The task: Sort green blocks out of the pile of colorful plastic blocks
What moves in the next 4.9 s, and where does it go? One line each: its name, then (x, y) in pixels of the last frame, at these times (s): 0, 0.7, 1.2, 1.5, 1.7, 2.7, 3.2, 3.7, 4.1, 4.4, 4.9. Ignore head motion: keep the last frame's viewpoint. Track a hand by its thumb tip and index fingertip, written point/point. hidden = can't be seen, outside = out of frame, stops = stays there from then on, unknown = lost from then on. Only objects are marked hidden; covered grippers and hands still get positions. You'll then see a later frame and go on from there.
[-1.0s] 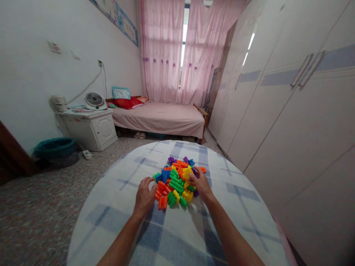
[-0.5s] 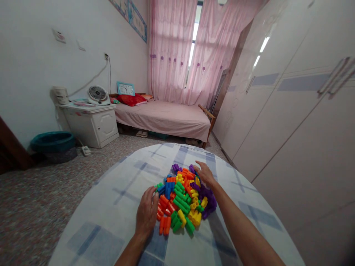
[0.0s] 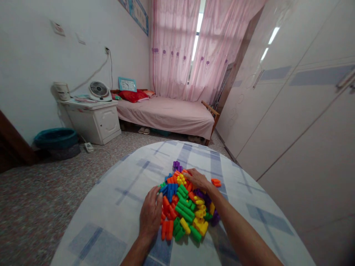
pile of colorful plastic blocks: (186, 205) (189, 204) (176, 181) (182, 183) (188, 197) (183, 211) (186, 213) stops
right hand: (184, 175)/(185, 174) (195, 173)/(192, 171) (173, 168)/(173, 169) (189, 171)/(186, 167) (219, 178)/(215, 173) (211, 209)/(209, 197) (222, 222)/(218, 214) (215, 236)/(213, 212) (214, 240)/(214, 212) (215, 241)/(214, 212) (213, 248)/(212, 216)

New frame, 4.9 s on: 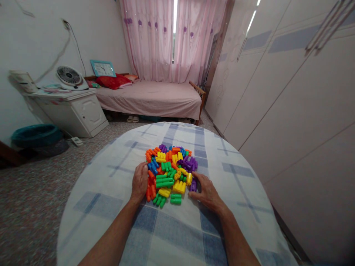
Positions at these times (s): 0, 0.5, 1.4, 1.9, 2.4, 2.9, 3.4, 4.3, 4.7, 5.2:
long green block: (165, 182) (165, 182) (165, 182) (165, 182) (165, 182) (165, 182) (165, 182) (167, 174) (171, 161) (171, 162)
left hand: (145, 166)/(149, 163) (145, 166)/(149, 163) (147, 167)/(150, 164) (147, 166)/(152, 165) (145, 166)/(151, 165) (146, 166)/(151, 166) (148, 167)/(152, 165) (170, 177)/(172, 169) (180, 174)/(183, 167) (164, 208)/(172, 195)
right hand: (192, 192)/(191, 173) (193, 187)/(193, 171) (195, 180)/(194, 174) (196, 179)/(193, 174) stops

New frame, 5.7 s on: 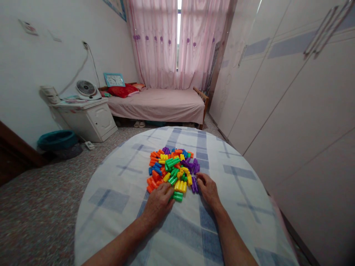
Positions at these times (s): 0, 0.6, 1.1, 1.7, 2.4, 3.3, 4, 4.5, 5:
left hand: (172, 197)/(176, 192) (173, 198)/(178, 200) (174, 153)/(177, 150) (204, 186)/(202, 166) (200, 176)/(200, 167) (192, 160)/(193, 158) (183, 159)/(184, 152) (209, 173)/(210, 164) (205, 171)/(208, 170)
right hand: (199, 179)/(196, 175) (200, 179)/(196, 175) (199, 179)/(196, 175) (205, 176)/(202, 172) (206, 175)/(203, 172) (206, 175)/(202, 172) (208, 175)/(205, 171) (217, 173)/(215, 170) (213, 174)/(210, 170)

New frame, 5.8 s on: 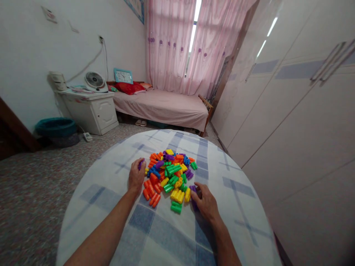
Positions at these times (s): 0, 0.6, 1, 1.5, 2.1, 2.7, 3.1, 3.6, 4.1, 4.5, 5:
long purple block: (194, 192) (191, 191) (194, 187) (173, 170) (161, 196) stops
small purple block: (141, 164) (151, 166) (154, 167) stops
left hand: (145, 163)/(145, 160) (149, 164)/(152, 160) (149, 163)/(153, 160) (149, 163)/(153, 160) (141, 161)/(143, 158) (143, 161)/(147, 160) (145, 161)/(151, 162) stops
right hand: (193, 191)/(193, 185) (190, 196)/(190, 185) (193, 190)/(195, 183) (172, 174)/(175, 166) (148, 157)/(144, 155) (155, 161)/(158, 164) (174, 170)/(174, 171) (161, 153)/(162, 148) (164, 159)/(163, 156) (170, 169)/(167, 160) (182, 153)/(184, 157)

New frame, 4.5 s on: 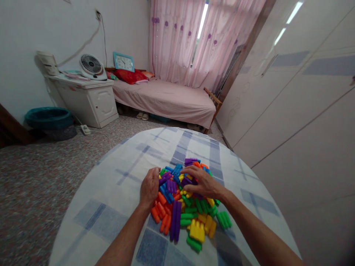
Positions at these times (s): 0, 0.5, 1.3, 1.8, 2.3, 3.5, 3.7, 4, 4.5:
pile of colorful plastic blocks: (187, 201) (188, 199) (185, 182) (191, 201) (191, 201) (190, 194) (188, 193) (194, 198) (195, 200)
long purple block: (176, 221) (176, 221) (176, 221) (176, 221) (176, 221) (173, 222) (172, 215) hidden hidden
left hand: (157, 169)/(162, 171) (157, 170)/(162, 171) (160, 172)/(165, 176) (162, 173)/(163, 173) (177, 199)/(164, 181) (176, 240)/(180, 209) (179, 223)/(179, 194) (195, 214)/(199, 196) (198, 198)/(199, 195)
right hand: (186, 184)/(181, 172) (195, 159)/(196, 163) (191, 193)/(186, 187) unknown

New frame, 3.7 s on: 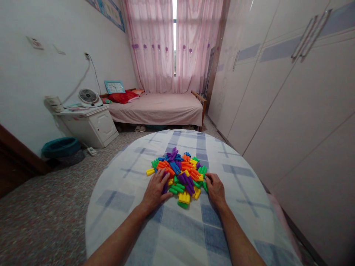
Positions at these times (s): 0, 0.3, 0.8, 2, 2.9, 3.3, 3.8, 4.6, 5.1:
left hand: (172, 194)/(170, 175) (179, 181)/(180, 170) (180, 171)/(182, 170) (154, 165)/(155, 162) (150, 164)/(154, 162) stops
right hand: (208, 178)/(204, 175) (208, 178)/(204, 175) (208, 178)/(204, 176) (204, 173)/(205, 168) (166, 152)/(170, 147) (171, 156)/(170, 151) (175, 161)/(170, 152) (180, 206)/(188, 177) (178, 195)/(186, 172)

